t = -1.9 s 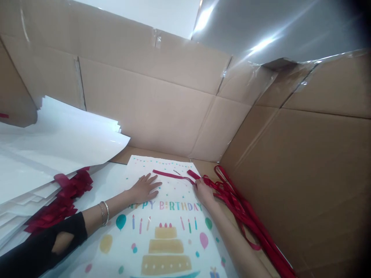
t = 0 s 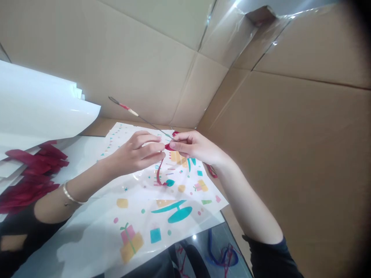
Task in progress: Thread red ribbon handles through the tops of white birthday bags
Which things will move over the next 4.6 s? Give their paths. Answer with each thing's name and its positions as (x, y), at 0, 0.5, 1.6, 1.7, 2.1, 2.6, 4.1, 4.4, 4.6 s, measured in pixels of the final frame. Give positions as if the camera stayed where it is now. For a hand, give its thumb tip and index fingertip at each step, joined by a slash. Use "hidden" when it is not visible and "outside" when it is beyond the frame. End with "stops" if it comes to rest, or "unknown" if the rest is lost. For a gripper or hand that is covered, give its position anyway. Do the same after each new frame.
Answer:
white birthday bag: (157, 168) (157, 168) (157, 168) (157, 168) (157, 168) (157, 168) (146, 158) (153, 161) (153, 165)
red ribbon handle: (164, 153) (145, 196) (127, 176) (126, 175) (127, 176) (124, 184) (204, 257) outside (145, 256)
long wire threading needle: (148, 123) (131, 154) (182, 142) (181, 142) (178, 147) (173, 161) hidden hidden (159, 233)
left hand: (162, 157)/(165, 160) (142, 183)/(163, 200) (139, 146)/(154, 127) (138, 145)/(153, 125) (139, 144)/(154, 126) (146, 147)/(154, 145) (126, 190)/(141, 191) (138, 192)/(149, 182) (153, 205)/(158, 195)
right hand: (167, 143)/(177, 153) (152, 165)/(159, 169) (198, 164)/(193, 157) (199, 166)/(193, 159) (194, 166)/(187, 162) (196, 176)/(188, 174) (249, 235)/(247, 243) (156, 273)/outside (154, 231)/(162, 250)

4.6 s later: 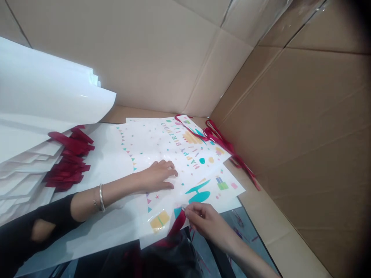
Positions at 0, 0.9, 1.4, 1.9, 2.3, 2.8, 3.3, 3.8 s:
white birthday bag: (171, 151) (169, 151) (170, 151) (170, 152) (169, 153) (165, 156) (164, 158) (167, 160)
red ribbon handle: (176, 228) (173, 209) (175, 208) (175, 212) (176, 214) (179, 217) (183, 218) (189, 216)
long wire threading needle: (187, 210) (200, 222) (202, 222) (202, 227) (194, 228) (192, 236) (195, 217) (195, 217)
left hand: (174, 187)/(177, 179) (177, 188)/(173, 192) (178, 190)/(175, 193) (178, 192)/(175, 195) (179, 198)/(183, 191) (177, 206)/(189, 192) (178, 206)/(190, 195) (181, 213)/(193, 196)
right hand: (183, 208)/(190, 224) (178, 193)/(182, 206) (180, 189)/(183, 205) (179, 192)/(183, 203) (178, 194)/(184, 199) (184, 198)/(182, 198) (203, 228)/(200, 233) (207, 234)/(204, 241)

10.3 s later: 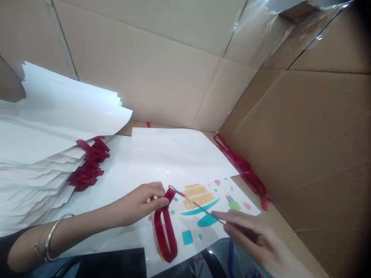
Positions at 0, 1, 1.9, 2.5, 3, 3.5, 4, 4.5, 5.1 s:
white birthday bag: (177, 157) (175, 155) (175, 154) (176, 154) (176, 154) (172, 155) (169, 155) (167, 156) (172, 158)
red ribbon handle: (167, 236) (151, 238) (153, 235) (153, 238) (153, 240) (166, 223) (165, 214) (165, 216) (166, 201)
long wire threading needle: (196, 205) (176, 207) (175, 205) (174, 203) (172, 202) (169, 200) (169, 201) (182, 243) (178, 220)
left hand: (170, 197)/(159, 211) (162, 183)/(159, 186) (162, 179)/(163, 180) (162, 179)/(165, 179) (162, 180)/(164, 182) (160, 194)/(170, 178) unknown
right hand: (224, 225)/(213, 213) (189, 223)/(179, 218) (188, 224)/(179, 215) (186, 223)/(177, 214) (186, 222)/(175, 211) (176, 213)/(167, 203) (175, 213)/(168, 210) outside/(188, 271) (188, 237)/(180, 231)

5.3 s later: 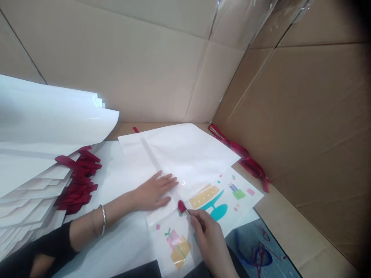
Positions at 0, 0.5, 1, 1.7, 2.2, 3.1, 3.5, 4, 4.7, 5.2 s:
white birthday bag: (174, 164) (191, 180) (195, 177) (189, 170) (181, 169) (184, 167) (187, 170) (189, 171) (190, 172) (186, 170)
red ribbon handle: (181, 206) (133, 147) (138, 158) (133, 169) (130, 174) (130, 175) (131, 181) (133, 183) (131, 179) (133, 182)
left hand: (169, 199)/(179, 184) (202, 209)/(217, 192) (140, 160)/(142, 163) (140, 166)/(139, 168) (143, 169)/(140, 170) (137, 172)/(147, 175) (135, 181)/(143, 183) (138, 187)/(142, 186) (131, 182)/(129, 180) (136, 184)/(139, 186)
right hand: (194, 216)/(187, 216) (223, 196)/(228, 194) (238, 184)/(236, 177) (145, 173)/(142, 175) (150, 172)/(148, 179) (152, 180)/(145, 175) (165, 189)/(158, 178) (168, 193)/(160, 181) (168, 191)/(161, 180) (153, 183)/(145, 181)

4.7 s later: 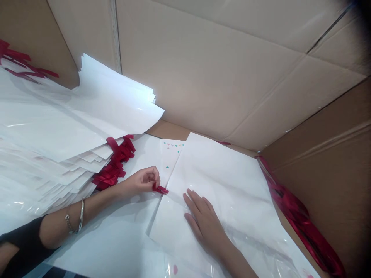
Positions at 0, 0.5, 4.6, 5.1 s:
white birthday bag: (220, 205) (219, 203) (232, 228) (233, 228)
left hand: (156, 186)/(155, 182) (158, 189)/(161, 192) outside/(199, 259) outside/(200, 258)
right hand: (187, 213)/(182, 195) (175, 196)/(168, 190) unknown

